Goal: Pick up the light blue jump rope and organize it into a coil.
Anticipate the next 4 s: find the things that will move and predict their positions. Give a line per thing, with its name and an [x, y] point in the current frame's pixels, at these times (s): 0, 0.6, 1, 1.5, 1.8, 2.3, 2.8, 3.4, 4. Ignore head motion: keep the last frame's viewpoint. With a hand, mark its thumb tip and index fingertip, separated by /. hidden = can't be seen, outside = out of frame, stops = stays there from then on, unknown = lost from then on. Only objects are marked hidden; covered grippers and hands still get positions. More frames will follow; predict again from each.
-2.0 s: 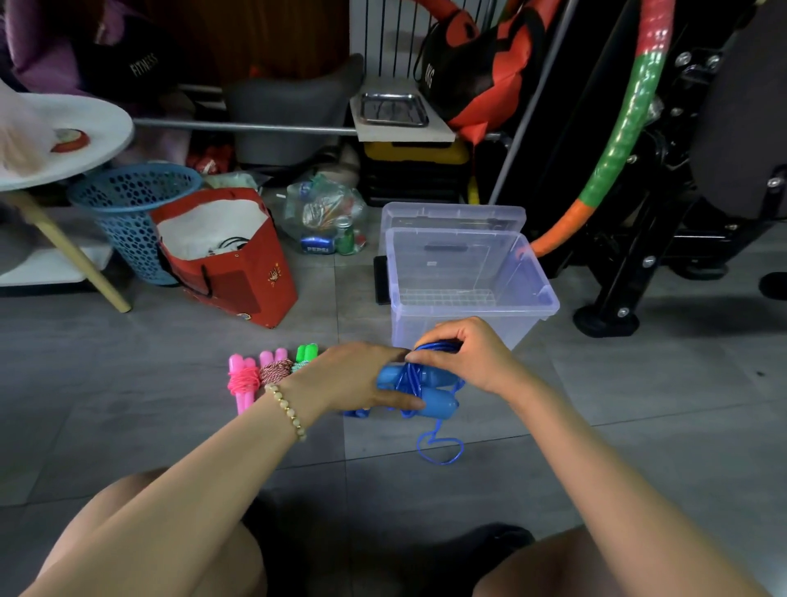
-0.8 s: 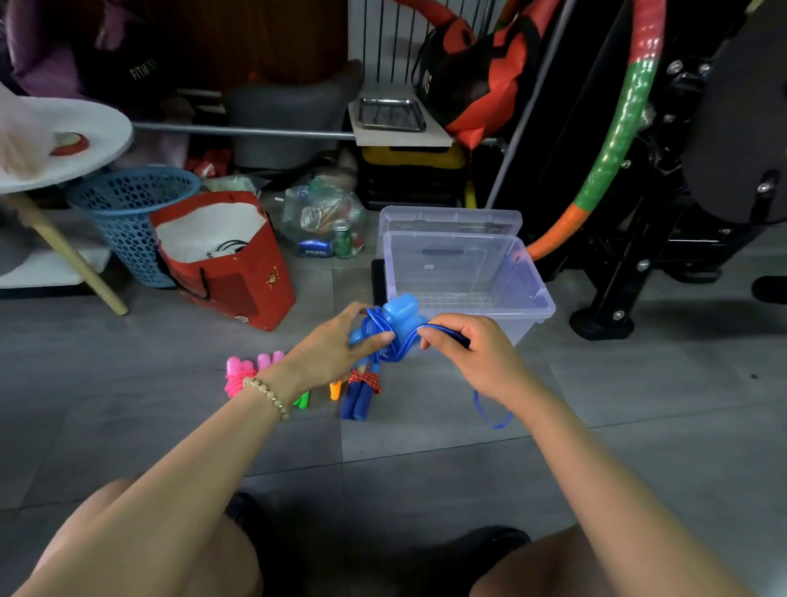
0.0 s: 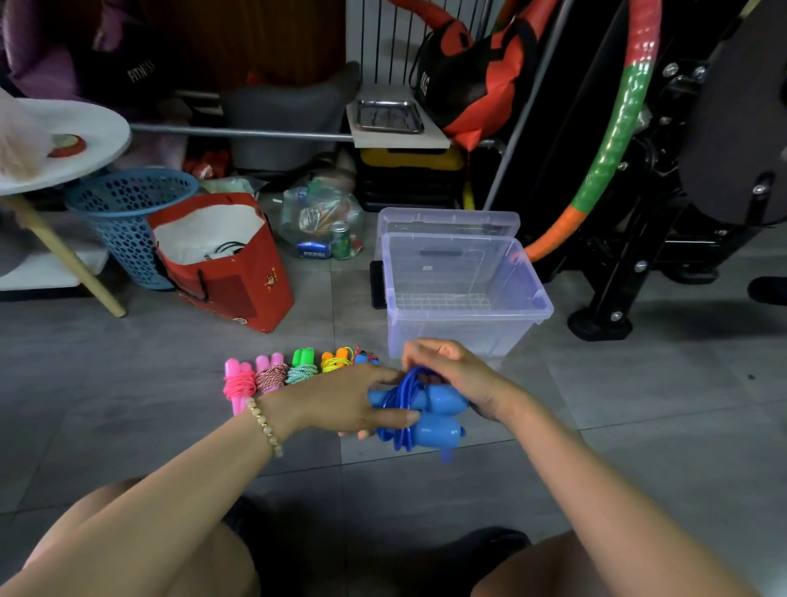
light blue jump rope: [403, 411] [366, 321] [368, 333] [396, 377] [401, 404] [401, 355] [370, 308] [412, 362] [411, 389]
left hand: [418, 411]/[420, 402] [369, 299]/[373, 313] [380, 331]/[362, 322] [416, 387]/[400, 361] [423, 411]/[407, 396] [410, 325]/[399, 373] [357, 279]/[373, 301] [415, 327]/[412, 340] [431, 392]/[416, 381]
right hand: [397, 349]/[405, 375] [417, 317]/[375, 341] [402, 354]/[399, 351] [388, 355]/[403, 353] [390, 372]/[417, 353] [457, 285]/[397, 329] [408, 357]/[388, 346] [421, 321]/[428, 331] [408, 326]/[403, 342]

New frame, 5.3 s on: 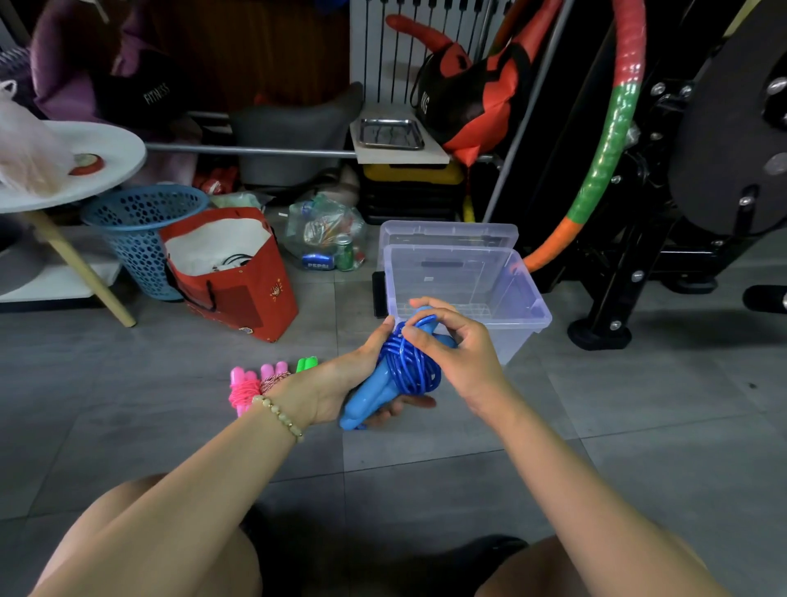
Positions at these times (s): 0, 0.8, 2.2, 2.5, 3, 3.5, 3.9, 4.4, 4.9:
light blue jump rope: [405, 368] [404, 326] [394, 333] [392, 337] [396, 335] [400, 333] [399, 330] [393, 337] [385, 327]
left hand: [400, 316]/[431, 381] [399, 295]/[406, 315] [397, 295]/[397, 321] [394, 303]/[392, 325] [399, 300]/[396, 324] [402, 301]/[397, 327] [400, 298]/[393, 325] [386, 300]/[395, 338] [390, 293]/[400, 332]
right hand: [400, 335]/[404, 332] [429, 299]/[422, 284] [415, 322]/[404, 320] [390, 343]/[390, 335] [401, 332]/[399, 326] [416, 321]/[412, 325] [412, 322]/[404, 316] [386, 345]/[397, 332] [409, 313]/[410, 312]

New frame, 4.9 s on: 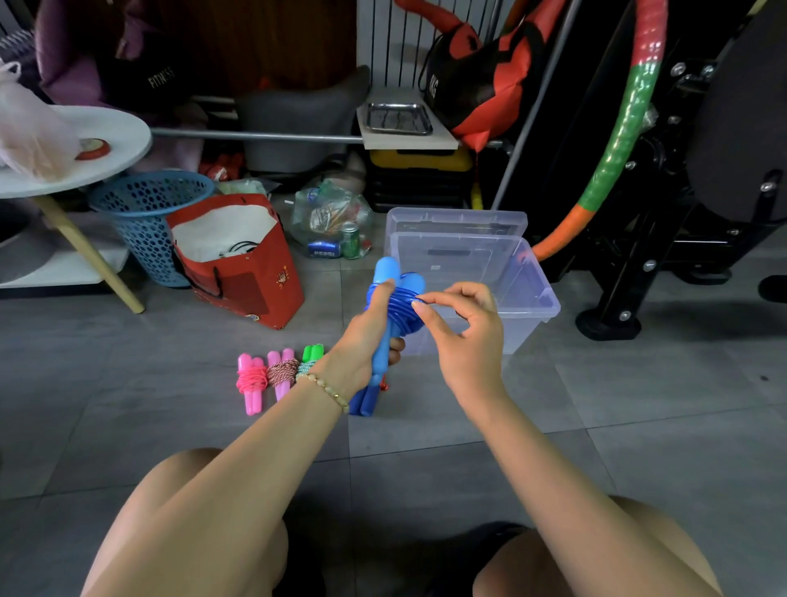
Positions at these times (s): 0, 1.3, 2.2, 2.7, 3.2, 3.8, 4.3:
light blue jump rope: [392, 313] [415, 316] [403, 323] [408, 324] [407, 323] [410, 325] [413, 317]
left hand: [397, 278]/[407, 318] [409, 293]/[416, 320] [410, 294]/[418, 314] [405, 291]/[420, 309] [407, 292]/[405, 314] [407, 290]/[419, 312] [419, 289]/[407, 305]
right hand: [416, 298]/[417, 297] [439, 294]/[439, 295] [416, 316]/[411, 327] [420, 311]/[420, 315] [427, 304]/[423, 314] [422, 306]/[414, 313] [434, 299]/[428, 297]

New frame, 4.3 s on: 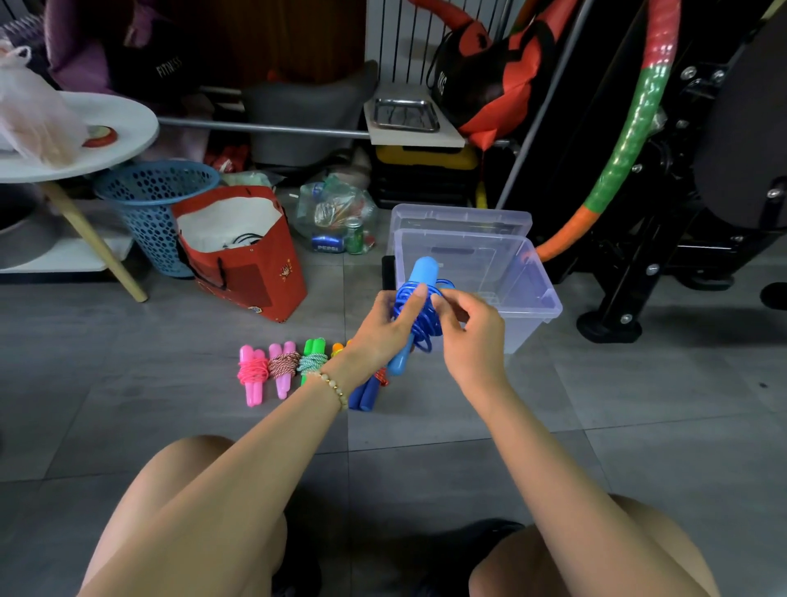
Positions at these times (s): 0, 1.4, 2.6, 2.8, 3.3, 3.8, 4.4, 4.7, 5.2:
light blue jump rope: [417, 313] [406, 305] [410, 322] [413, 323] [405, 314] [414, 304] [400, 278] [397, 267] [378, 315]
left hand: [424, 285]/[412, 301] [407, 292]/[417, 303] [403, 286]/[413, 326] [408, 290]/[416, 328] [389, 281]/[414, 317] [397, 274]/[431, 300] [395, 282]/[409, 284] [399, 273]/[394, 258] [343, 295]/[342, 312]
right hand: [439, 295]/[432, 293] [417, 300]/[428, 284] [413, 326]/[406, 314] [420, 317]/[419, 315] [420, 309]/[435, 323] [402, 305]/[433, 255] [419, 263]/[420, 234] [399, 258]/[392, 264] [375, 301]/[381, 307]

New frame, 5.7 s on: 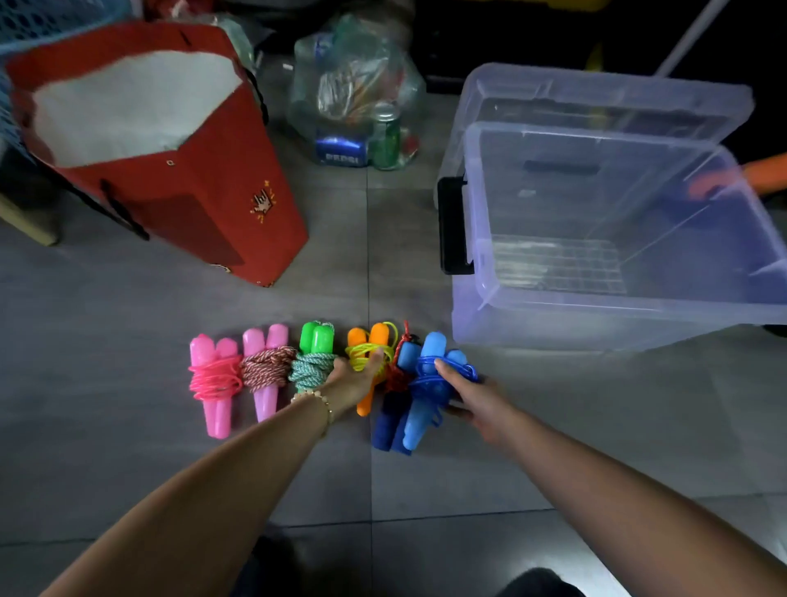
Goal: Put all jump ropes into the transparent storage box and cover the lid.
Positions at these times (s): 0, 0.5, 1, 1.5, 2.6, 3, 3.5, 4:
light blue jump rope: [434, 384] [439, 380] [435, 393] [483, 300] [610, 254] [605, 250] [592, 279] [600, 293]
dark blue jump rope with red cord: [396, 391] [399, 386] [402, 398] [420, 323] [563, 273] [555, 274] stops
orange jump rope with yellow cord: [368, 357] [367, 348] [388, 370] [381, 281] [551, 255] [521, 239] [503, 264] [511, 267]
left hand: [381, 347]/[344, 367] [377, 344]/[363, 364] [391, 360]/[392, 389] [381, 264]/[390, 277] [572, 241]/[569, 256] [534, 239]/[541, 243] [519, 262]/[491, 271] [588, 163]/[562, 160]
right hand: [432, 363]/[433, 367] [445, 354]/[430, 367] [446, 366]/[415, 381] [502, 256]/[445, 288] [600, 235]/[582, 252] [599, 234]/[592, 248] [587, 262]/[589, 270] [602, 161]/[616, 155]

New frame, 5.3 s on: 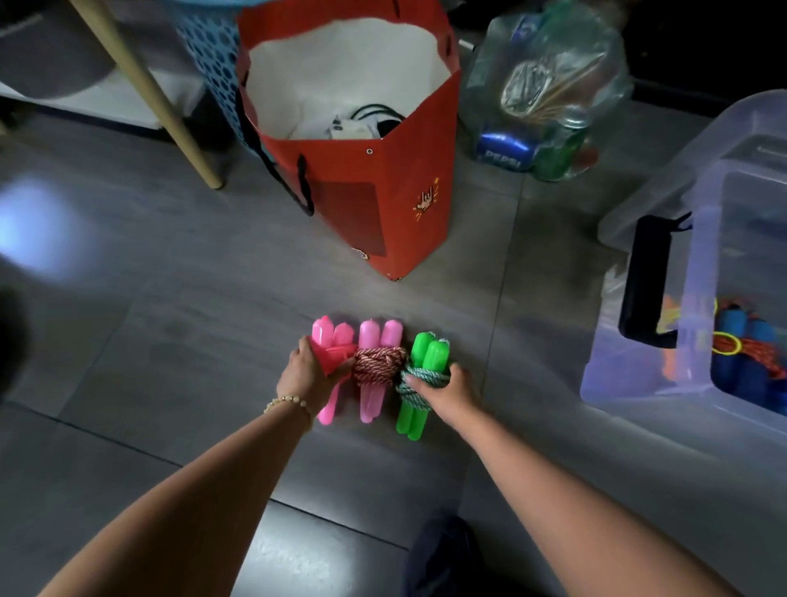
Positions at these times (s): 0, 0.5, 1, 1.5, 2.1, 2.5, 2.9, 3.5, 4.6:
green jump rope: [422, 385] [432, 350] [455, 347] hidden outside outside outside outside outside
light pink jump rope with striped cord: [378, 366] [379, 368] [421, 343] outside outside [786, 370] [744, 372] stops
hot pink jump rope: [331, 361] [336, 341] [396, 319] hidden outside [784, 313] [743, 314] outside outside
transparent storage box lid: [732, 191] [732, 191] [732, 191] [732, 191] [732, 191] [732, 191] [732, 191] [732, 191] outside
left hand: [359, 361]/[320, 352] [343, 329]/[358, 341] [400, 301]/[412, 302] outside outside [756, 292]/[732, 314] [713, 309]/[695, 317] outside unknown
right hand: [401, 377]/[430, 374] [430, 344]/[424, 337] [447, 334]/[428, 330] outside outside outside outside outside unknown

